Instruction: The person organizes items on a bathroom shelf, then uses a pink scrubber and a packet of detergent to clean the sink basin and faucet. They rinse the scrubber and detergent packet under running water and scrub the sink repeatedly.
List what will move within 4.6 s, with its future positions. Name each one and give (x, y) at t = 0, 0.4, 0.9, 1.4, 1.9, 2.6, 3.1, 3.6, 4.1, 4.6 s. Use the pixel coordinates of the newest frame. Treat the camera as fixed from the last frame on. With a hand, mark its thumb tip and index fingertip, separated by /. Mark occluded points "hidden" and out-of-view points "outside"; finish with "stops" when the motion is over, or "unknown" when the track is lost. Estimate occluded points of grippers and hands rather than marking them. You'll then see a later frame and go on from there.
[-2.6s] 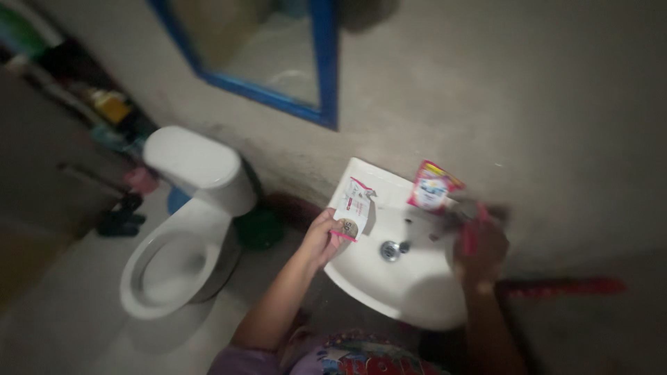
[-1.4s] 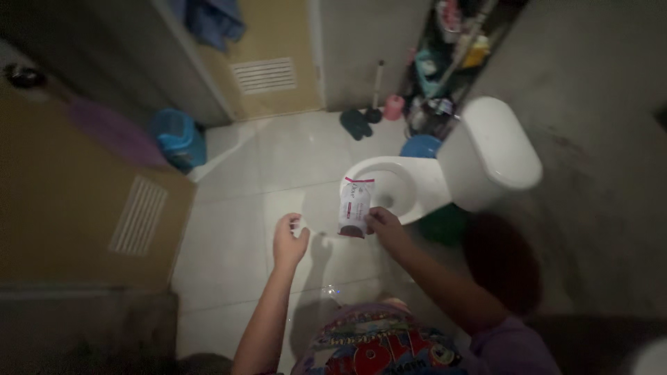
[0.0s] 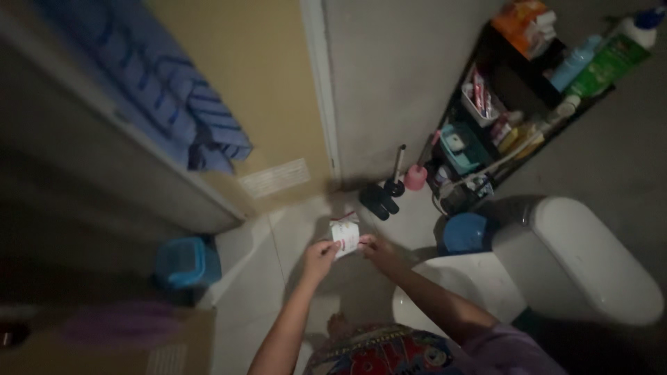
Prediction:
white Dove sachet: (345, 234) (373, 199) (431, 149) (464, 110) (497, 77) (479, 75) (491, 83) stops
left hand: (339, 245)/(338, 246) (361, 203)/(359, 197) (394, 149)/(395, 144) (427, 104)/(430, 100) (464, 59)/(465, 54) (469, 37)/(466, 33) (456, 37)/(455, 33) (447, 40)/(446, 36) (427, 41)/(430, 34) (424, 50)/(425, 44)
right hand: (361, 247)/(360, 244) (385, 199)/(383, 199) (438, 146)/(438, 147) (478, 103)/(477, 104) (509, 68)/(512, 69) (491, 61)/(494, 66) (483, 74)/(509, 60) (479, 45)/(485, 45) (484, 62)/(483, 62) (484, 115)/(483, 113)

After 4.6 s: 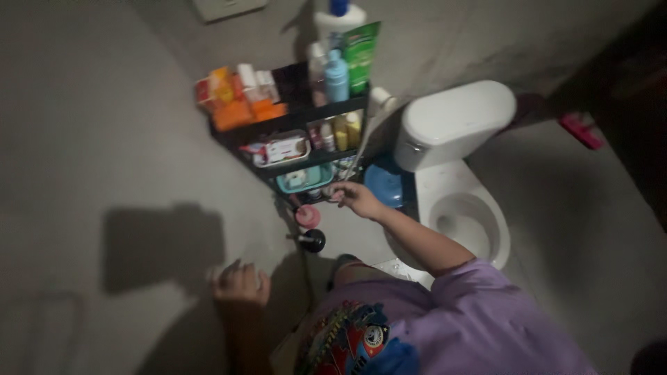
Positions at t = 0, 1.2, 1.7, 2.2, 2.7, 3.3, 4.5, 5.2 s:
left hand: (257, 274)/(250, 271) outside outside outside outside outside outside outside
right hand: (339, 195)/(333, 191) outside outside outside outside outside outside outside

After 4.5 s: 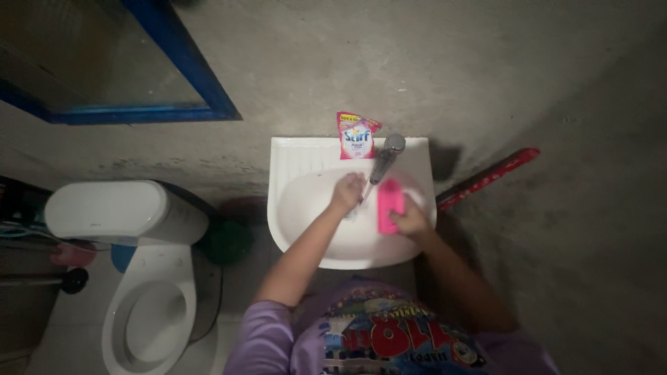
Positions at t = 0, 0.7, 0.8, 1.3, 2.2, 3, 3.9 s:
pink Surf detergent packet: (356, 136) (338, 148) (313, 140) (302, 153) (300, 169) (328, 197) (328, 195)
pink scrub brush: (390, 206) (350, 205) (349, 203) (339, 206) (324, 206) stops
left hand: (361, 177)/(365, 178) (325, 156)/(320, 152) (300, 158)/(296, 152) (279, 153)/(277, 150) (283, 166)/(281, 160) (310, 197)/(309, 190) (309, 196)/(308, 191)
right hand: (388, 209)/(390, 194) (354, 205)/(350, 203) (354, 205)/(351, 204) (350, 206)/(350, 209) (350, 206)/(347, 194) (337, 192)/(335, 187) (340, 190)/(340, 184)

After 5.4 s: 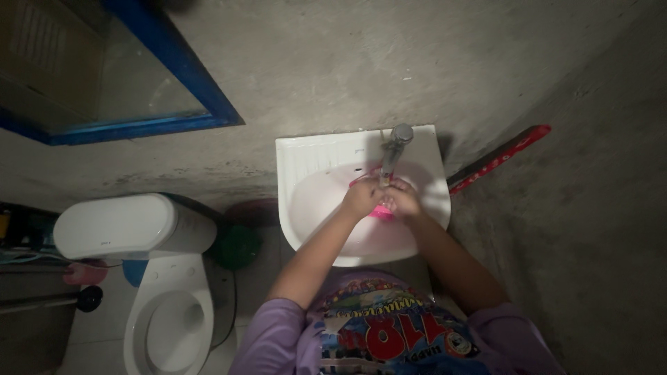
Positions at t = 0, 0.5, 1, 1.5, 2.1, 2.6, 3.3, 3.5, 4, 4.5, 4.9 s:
pink Surf detergent packet: (379, 184) (382, 186) (372, 196) (365, 196) (379, 191) (378, 188) (351, 196) (337, 198) (321, 214) (248, 265) (103, 370)
chrome faucet knob: (402, 132) (402, 132) (402, 132) (402, 132) (402, 132) (402, 132) (402, 132) (404, 142) (401, 147) (389, 183) hidden
left hand: (380, 189)/(380, 188) (374, 187)/(369, 191) (363, 197)/(363, 189) (364, 217)/(359, 188) (381, 205)/(379, 183) (381, 205)/(379, 182) (357, 213)/(360, 177) (347, 215)/(348, 179) (332, 228)/(324, 195) (260, 277)/(242, 251) (121, 364)/(105, 357)
right hand: (385, 188)/(379, 183) (391, 180)/(387, 188) (378, 194)/(370, 191) (373, 191)/(367, 191) (389, 181)/(385, 186) (392, 181)/(387, 185) (371, 194)/(365, 194) (392, 158)/(391, 147) (397, 141)/(403, 147) (331, 208)/(332, 185) (196, 317)/(185, 300)

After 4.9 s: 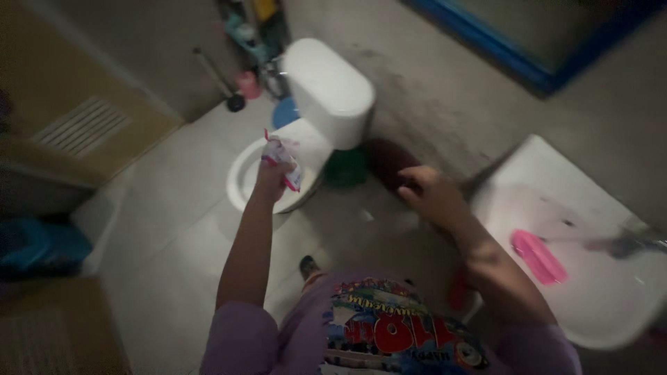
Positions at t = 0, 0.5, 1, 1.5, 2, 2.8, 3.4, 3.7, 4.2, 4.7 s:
pink Surf detergent packet: (281, 160) (214, 135) (188, 112) (156, 121) (163, 137) (156, 139) (166, 129) (163, 138) (167, 136) (173, 124)
left hand: (294, 168)/(288, 154) (225, 146)/(206, 139) (181, 123)/(165, 111) (168, 125)/(148, 128) (155, 151)/(145, 140) (149, 148)/(139, 141) (166, 137)/(141, 125) (181, 151)/(163, 149) (156, 150)/(158, 148) (160, 132)/(156, 132)
right hand: (403, 192)/(404, 173) (228, 142)/(226, 118) (198, 104)/(195, 95) (185, 106)/(182, 100) (189, 121)/(184, 114) (188, 130)/(185, 124) (167, 123)/(165, 118) (159, 128)/(151, 125) (172, 116)/(161, 108) (187, 116)/(176, 104)

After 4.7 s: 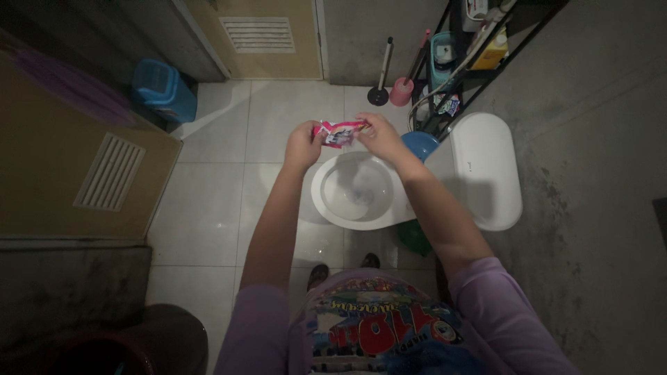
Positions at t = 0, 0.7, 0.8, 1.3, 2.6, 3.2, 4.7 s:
pink Surf detergent packet: (339, 132) (344, 140) (343, 140) (347, 142) (410, 169) (406, 263) outside
left hand: (324, 132)/(320, 128) (335, 140)/(334, 132) (335, 140)/(333, 134) (335, 147)/(337, 139) (379, 166)/(376, 154) (415, 250)/(411, 250) outside
right hand: (355, 134)/(356, 117) (356, 140)/(348, 135) (357, 138)/(349, 136) (360, 141)/(374, 114) (420, 179)/(419, 177) (422, 273)/(424, 265) outside

